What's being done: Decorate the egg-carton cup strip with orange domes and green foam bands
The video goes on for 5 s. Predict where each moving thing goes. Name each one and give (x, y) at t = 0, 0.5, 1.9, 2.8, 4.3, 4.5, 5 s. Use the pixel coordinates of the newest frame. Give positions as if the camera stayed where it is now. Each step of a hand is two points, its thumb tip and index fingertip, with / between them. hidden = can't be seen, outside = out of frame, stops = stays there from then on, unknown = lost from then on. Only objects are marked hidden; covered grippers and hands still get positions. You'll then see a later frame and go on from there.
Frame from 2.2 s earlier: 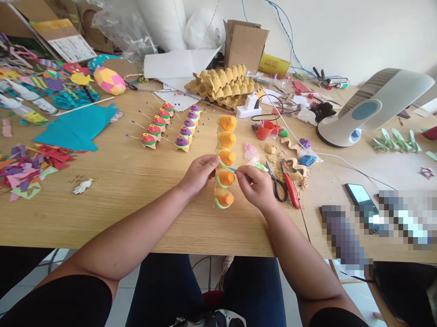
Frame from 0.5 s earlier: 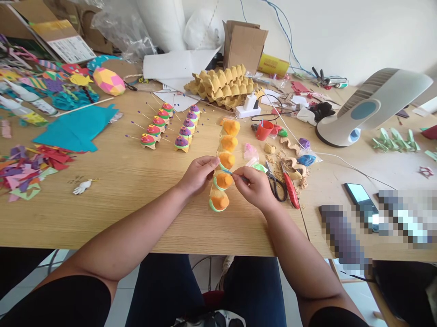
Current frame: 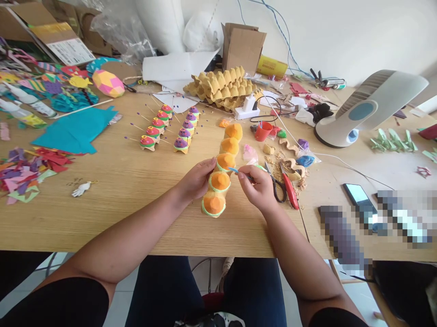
thin blue sculpting tool: (237, 172) (236, 176) (236, 178) (258, 160) (259, 175) stops
left hand: (219, 157)/(227, 168) (220, 158)/(224, 172) (217, 154)/(217, 177) (214, 150)/(224, 166) unknown
right hand: (238, 173)/(235, 178) (233, 175)/(235, 183) (234, 178)/(238, 188) (245, 165)/(254, 165) (247, 161)/(253, 167) (245, 162)/(250, 168) (243, 163)/(248, 169)

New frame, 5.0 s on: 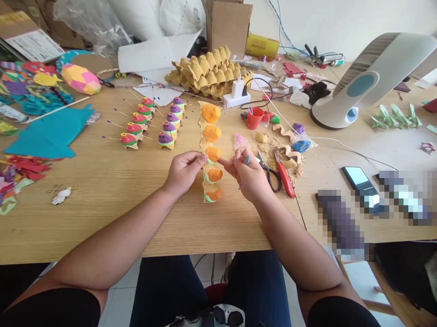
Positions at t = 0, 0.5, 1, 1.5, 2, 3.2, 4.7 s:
thin blue sculpting tool: (247, 164) (249, 170) (249, 170) (244, 171) (235, 175) (222, 166) (221, 167)
left hand: (207, 155)/(207, 163) (211, 158)/(209, 167) (199, 145)/(207, 156) (195, 144)/(205, 154) (195, 145)/(204, 156) (200, 146)/(201, 162) (198, 146)/(200, 164)
right hand: (230, 154)/(237, 159) (233, 157)/(241, 157) (236, 158)/(241, 156) (232, 150)/(232, 157) (218, 162)/(231, 180) (217, 166)/(218, 178) (216, 167)/(219, 181)

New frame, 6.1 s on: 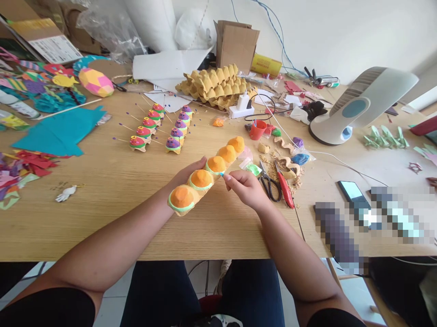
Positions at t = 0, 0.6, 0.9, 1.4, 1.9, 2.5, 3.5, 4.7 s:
egg-carton strip with orange domes: (214, 168) (213, 167) (213, 168) (214, 168) (214, 169) (217, 167) (217, 167) (225, 167)
thin blue sculpting tool: (227, 176) (230, 172) (227, 176) (227, 179) (224, 177) (224, 176) (228, 175) (245, 171)
left hand: (207, 155)/(207, 172) (204, 157)/(204, 171) (206, 156)/(205, 172) (207, 159)/(203, 172) (208, 160)/(204, 171) (213, 159)/(214, 169) (212, 158)/(214, 171) (219, 168)/(223, 172)
right hand: (222, 175)/(231, 191) (227, 172)/(230, 187) (223, 175)/(228, 190) (225, 177)/(227, 191) (222, 176)/(232, 187) (223, 175)/(235, 186) (226, 172)/(237, 186) (232, 169)/(230, 171)

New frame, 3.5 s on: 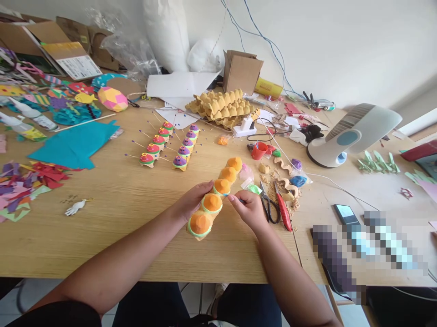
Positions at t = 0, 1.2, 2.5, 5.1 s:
thin blue sculpting tool: (230, 197) (246, 194) (245, 193) hidden
left hand: (216, 181)/(217, 193) (222, 190)/(225, 193) (220, 189)/(222, 189) (216, 178)/(218, 180)
right hand: (228, 195)/(238, 208) (234, 192)/(231, 192) (229, 193)/(228, 192) (233, 190)/(235, 199)

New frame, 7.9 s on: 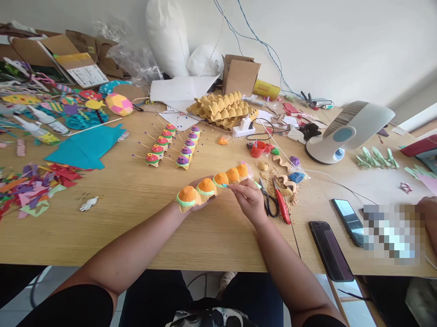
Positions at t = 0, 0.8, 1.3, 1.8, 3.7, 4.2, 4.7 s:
right hand: (235, 189)/(227, 187) (234, 190)/(225, 187) (235, 190)/(225, 187) (234, 189)/(227, 187) (228, 192)/(228, 195) (229, 191)/(229, 194) (233, 188)/(233, 195)

